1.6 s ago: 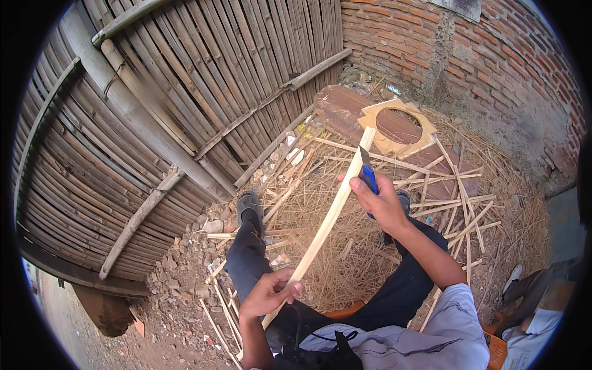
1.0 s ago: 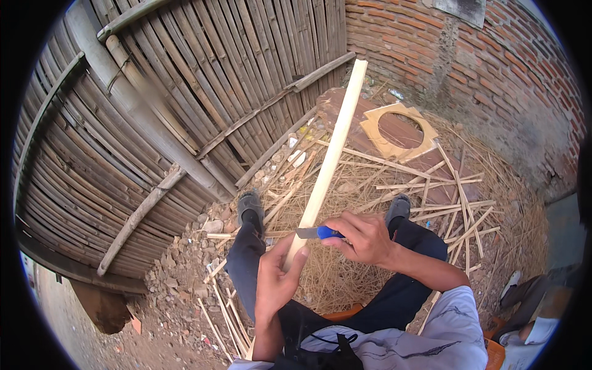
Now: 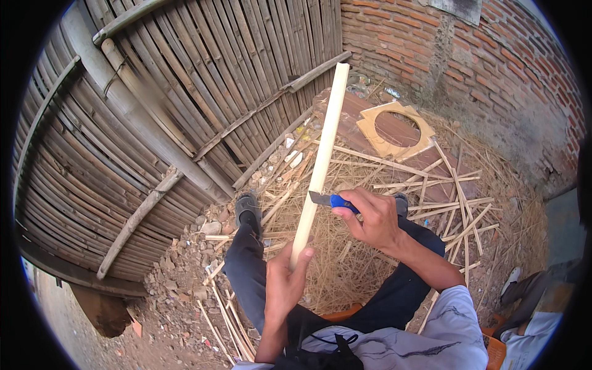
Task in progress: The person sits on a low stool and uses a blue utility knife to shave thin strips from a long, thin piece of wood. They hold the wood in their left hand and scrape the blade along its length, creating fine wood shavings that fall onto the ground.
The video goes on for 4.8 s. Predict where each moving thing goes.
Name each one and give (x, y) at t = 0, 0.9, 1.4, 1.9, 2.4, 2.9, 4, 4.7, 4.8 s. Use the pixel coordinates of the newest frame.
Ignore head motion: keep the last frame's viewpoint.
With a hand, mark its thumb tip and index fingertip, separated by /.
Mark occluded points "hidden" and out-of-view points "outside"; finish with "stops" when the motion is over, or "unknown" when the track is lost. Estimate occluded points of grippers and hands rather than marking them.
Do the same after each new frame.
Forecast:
long pale bamboo strip: (316, 185) (324, 212) (304, 207) (311, 180) (311, 190) (300, 222) (336, 199) (331, 184) (331, 182)
blue utility knife: (339, 202) (369, 155) (352, 184) (310, 241) (317, 225) (399, 139) (362, 194) (337, 213) (333, 218)
left hand: (311, 249)/(309, 241) (310, 264)/(306, 261) (290, 265)/(294, 274) (320, 250)/(311, 245) (312, 248)/(302, 253) (288, 271)/(283, 278) (306, 255)/(313, 260) (298, 247)/(311, 264) (299, 246)/(312, 262)
right hand: (334, 211)/(341, 196) (364, 162)/(370, 153) (349, 190)/(355, 182) (312, 251)/(315, 236) (316, 234)/(321, 220) (395, 138)/(395, 139) (345, 199)/(349, 197) (332, 223)/(341, 207) (329, 229)/(336, 212)

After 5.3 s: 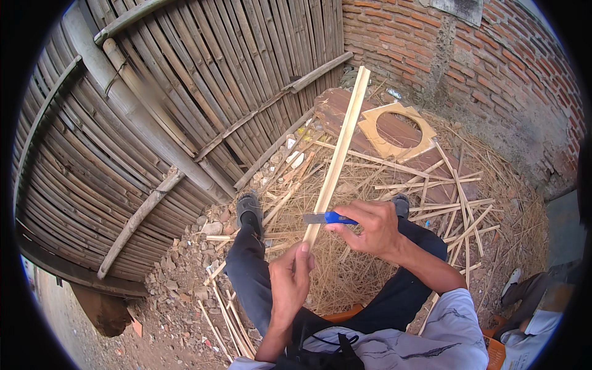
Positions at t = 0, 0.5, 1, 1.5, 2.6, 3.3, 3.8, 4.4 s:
long pale bamboo strip: (330, 183) (329, 190) (330, 225) (314, 216) (328, 214) (329, 198) (314, 208) (320, 204)
blue utility knife: (332, 217) (344, 196) (399, 132) (388, 152) (360, 193) (343, 208) (354, 194) (326, 224)
left hand: (303, 246)/(313, 253) (297, 254)/(304, 265) (289, 280)/(294, 292) (284, 273)/(294, 284) (309, 250)/(319, 248) (312, 247)/(311, 232) (302, 257)/(298, 243) (310, 250)/(302, 236)
right hand: (330, 228)/(335, 212) (338, 205)/(346, 192) (390, 133)/(396, 131) (379, 155)/(383, 152) (351, 201)/(357, 189) (340, 214)/(347, 199) (348, 200)/(354, 189) (329, 228)/(333, 213)

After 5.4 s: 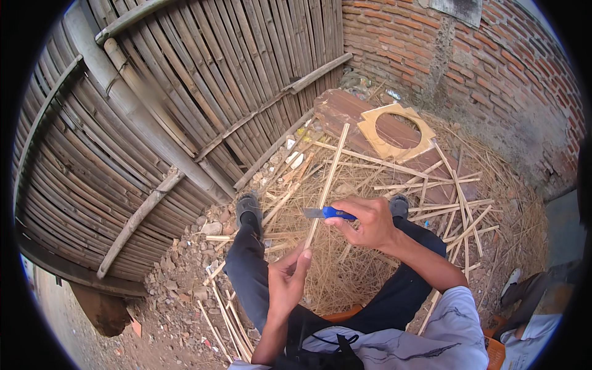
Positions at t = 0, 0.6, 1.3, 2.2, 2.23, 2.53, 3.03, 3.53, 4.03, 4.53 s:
long pale bamboo strip: (321, 203) (304, 225) (317, 209) (85, 222) (85, 223) (178, 179) (322, 188) (358, 200) (357, 146) (351, 126)
blue utility knife: (330, 213) (372, 163) (322, 224) (366, 195) (365, 195) (359, 179) (408, 150) (442, 137) (422, 141) (333, 228)
left hand: (307, 252)/(306, 238) (287, 271)/(297, 267) (302, 253)/(312, 248) (70, 221)/(74, 200) (63, 227)/(65, 205) (107, 255)/(109, 246) (229, 219)/(257, 215) (271, 288)/(255, 256) (305, 264)/(295, 262) (319, 248)/(314, 245)
right hand: (326, 225)/(330, 211) (367, 165)/(370, 159) (320, 232)/(323, 218) (363, 204)/(364, 196) (363, 203)/(363, 194) (346, 184)/(344, 176) (396, 139)/(382, 142) (431, 127)/(421, 132) (421, 143)/(412, 139) (329, 239)/(336, 219)

